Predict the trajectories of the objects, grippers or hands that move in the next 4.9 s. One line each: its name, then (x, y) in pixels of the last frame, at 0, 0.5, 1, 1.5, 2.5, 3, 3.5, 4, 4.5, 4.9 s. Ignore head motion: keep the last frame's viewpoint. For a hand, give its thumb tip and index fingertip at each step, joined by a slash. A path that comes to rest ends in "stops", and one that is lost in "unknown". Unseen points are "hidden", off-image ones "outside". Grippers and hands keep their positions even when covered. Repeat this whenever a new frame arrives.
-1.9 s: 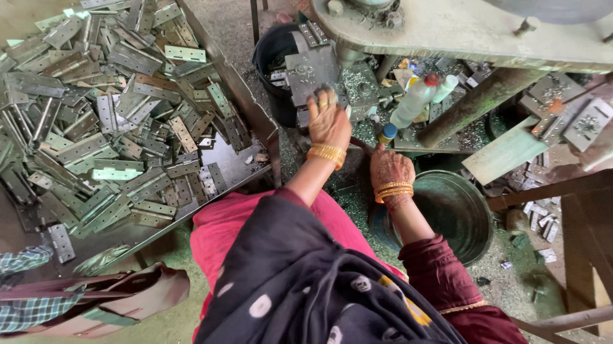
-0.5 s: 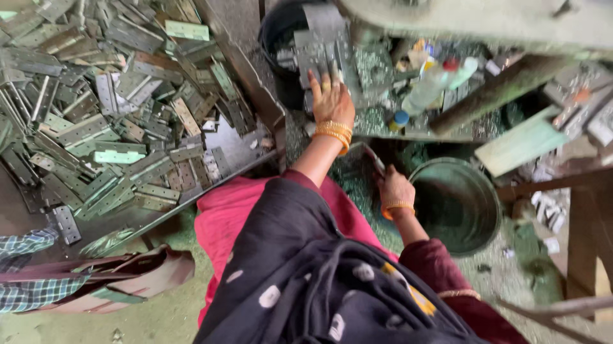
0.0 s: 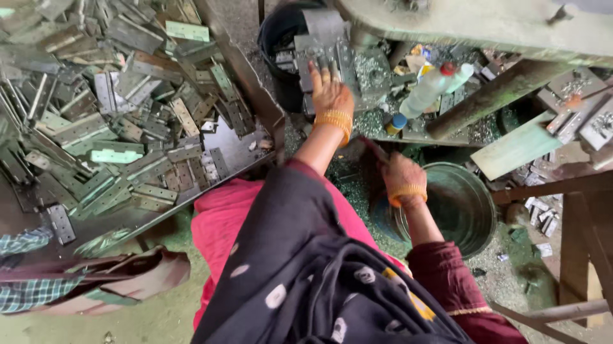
bent metal lever handle: (374, 148) (372, 151) (370, 157) (370, 155) (375, 154) (376, 150) (375, 152) (371, 160) stops
steel hinge: hidden hidden hidden (228, 114) (340, 66) (342, 54) (336, 48) (326, 31) (329, 34) (324, 8)
steel hinge: hidden hidden hidden hidden (348, 99) (349, 89) (344, 81) (336, 65) (338, 70) (333, 50)
left hand: (342, 90)/(335, 86) (335, 82)/(329, 74) (318, 106)/(316, 90) (249, 131)/(239, 130) (352, 117)/(345, 112) (353, 105)/(345, 102) (344, 102)/(338, 94) (340, 86)/(336, 84) (340, 86)/(337, 84) (341, 68)/(336, 65)

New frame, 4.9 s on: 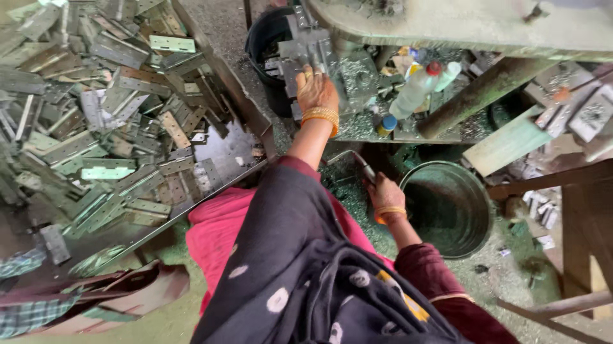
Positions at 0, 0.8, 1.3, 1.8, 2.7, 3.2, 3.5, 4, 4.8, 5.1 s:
steel hinge: (316, 57) (333, 98) (334, 104) (332, 100) (325, 93) (319, 73) (314, 71) (305, 73) hidden hidden
left hand: (325, 75)/(320, 72) (349, 108)/(338, 105) (346, 125)/(331, 119) (344, 119)/(340, 102) (336, 109)/(326, 103) (331, 98)/(322, 94) (328, 98)/(322, 88) (318, 102)/(311, 86) (229, 147)/(230, 141) (215, 162)/(204, 154)
right hand: (365, 177)/(377, 177) (375, 169)/(381, 166) (375, 172)/(383, 167) (373, 170)/(382, 168) (366, 178)/(377, 178) (365, 175)/(379, 178) (362, 179)/(373, 179) (361, 184)/(375, 184) (370, 181)/(383, 180) (370, 183)/(381, 182)

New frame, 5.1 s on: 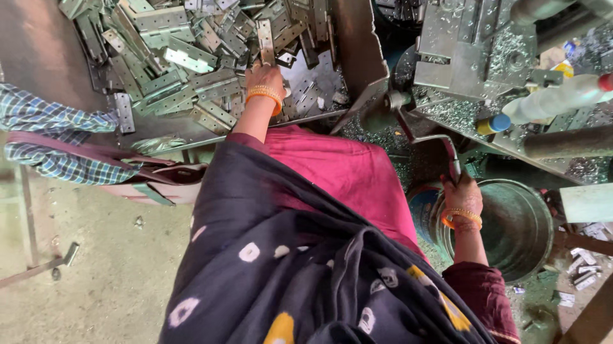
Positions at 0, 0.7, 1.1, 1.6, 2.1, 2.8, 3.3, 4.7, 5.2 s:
steel hinge: hidden (477, 25) (475, 26) (475, 9) outside outside hidden hidden hidden
steel hinge: hidden hidden (460, 73) (460, 58) (466, 40) (465, 19) (449, 88) (463, 64) (463, 48)
left hand: (285, 92)/(275, 79) (416, 88)/(434, 66) (468, 99)/(453, 68) (464, 84)/(450, 57) (461, 70)/(456, 47) (455, 61)/(449, 42) (439, 111)/(443, 96) (460, 100)/(463, 85) (462, 77)/(454, 76)
right hand: (440, 177)/(452, 180) (437, 178)/(450, 180) (452, 173)/(467, 174) (445, 171)/(457, 174) (447, 172)/(456, 174) (446, 169)/(456, 177) (441, 171)/(455, 174) (451, 168)/(465, 172) (444, 171)/(454, 174)

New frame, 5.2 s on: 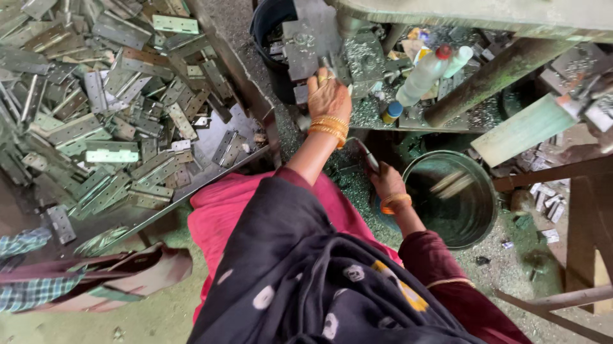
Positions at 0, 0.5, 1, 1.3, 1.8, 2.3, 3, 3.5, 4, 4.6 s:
steel hinge: (331, 71) (329, 74) (320, 61) (312, 54) hidden hidden hidden hidden hidden hidden
steel hinge: (228, 149) (228, 149) (228, 149) (228, 149) (231, 148) (224, 127) (315, 58) (327, 45) (325, 35) (305, 19)
steel hinge: hidden hidden hidden hidden hidden hidden (333, 90) (336, 79) (335, 69) (317, 55)
left hand: (341, 91)/(337, 92) (334, 89)/(330, 88) (330, 91)/(324, 83) (331, 77)/(324, 65) (221, 154)/(214, 146) (238, 148)/(230, 133) (339, 117)/(342, 98) (343, 92)/(331, 79) (341, 90)/(330, 82) (330, 80)/(322, 71)
right hand: (368, 168)/(379, 167) (366, 167)/(377, 166) (367, 168)/(379, 169) (366, 174)/(378, 176) (371, 175)/(382, 171) (373, 174)/(381, 170) (368, 174)/(378, 171) (373, 153)/(389, 151) (371, 160)/(385, 162) (369, 164)/(381, 162)

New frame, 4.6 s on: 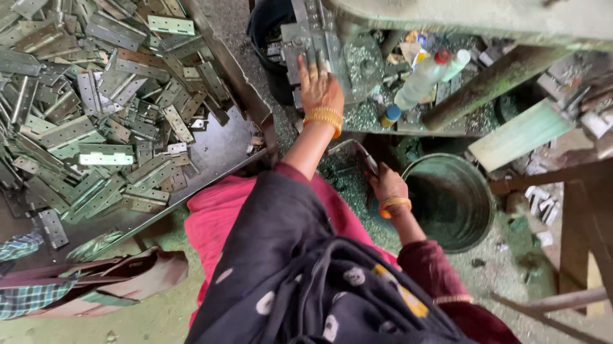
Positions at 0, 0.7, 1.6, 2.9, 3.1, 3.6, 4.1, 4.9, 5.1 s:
bent metal lever handle: (362, 151) (369, 142) (369, 144) (370, 143) (369, 149) (374, 154) (372, 149) (371, 146) (374, 145)
steel hinge: (312, 14) (323, 7) (323, 7) hidden hidden hidden hidden hidden hidden
steel hinge: (323, 52) (339, 71) (336, 75) (329, 50) (329, 52) (320, 57) hidden hidden hidden
steel hinge: hidden hidden hidden hidden hidden hidden (188, 150) (345, 43) (345, 43)
left hand: (336, 78)/(328, 69) (338, 99)/(330, 83) (351, 94)/(334, 79) (339, 78)/(331, 72) (340, 82)/(335, 77) (322, 94)/(317, 77) (213, 156)/(209, 155) (188, 173)/(187, 167) (203, 175)/(194, 164)
right hand: (373, 164)/(385, 162) (373, 161)/(388, 159) (370, 165)/(385, 158) (373, 168)/(383, 165) (375, 167)/(383, 165) (373, 177)/(381, 178) (380, 176)/(393, 177) (379, 174)/(393, 172) (379, 170)/(392, 167)

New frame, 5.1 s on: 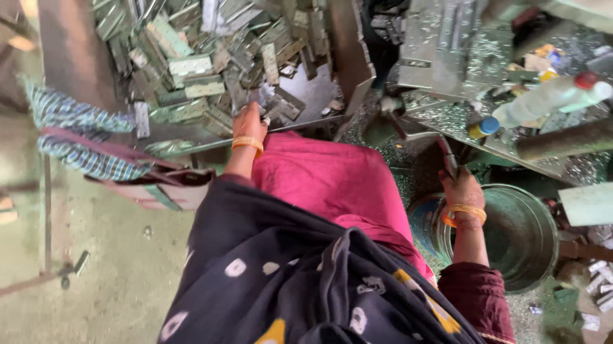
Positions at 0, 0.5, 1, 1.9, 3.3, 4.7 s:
bent metal lever handle: (443, 144) (445, 148) (434, 147) (438, 153) (451, 141) (433, 159)
steel hinge: (456, 26) (441, 18) (432, 4) outside hidden hidden
steel hinge: (239, 93) (449, 60) (437, 47) (443, 41) (447, 69) (438, 37)
left hand: (263, 120)/(258, 107) (454, 89)/(447, 74) (439, 74)/(429, 59) (434, 71)/(437, 54) (455, 99)/(440, 71) (434, 68)/(433, 50)
right hand: (440, 171)/(453, 173) (439, 169)/(453, 171) (437, 169)/(446, 171) (434, 175)/(443, 178) (443, 163)/(461, 168) (434, 177)/(441, 183)

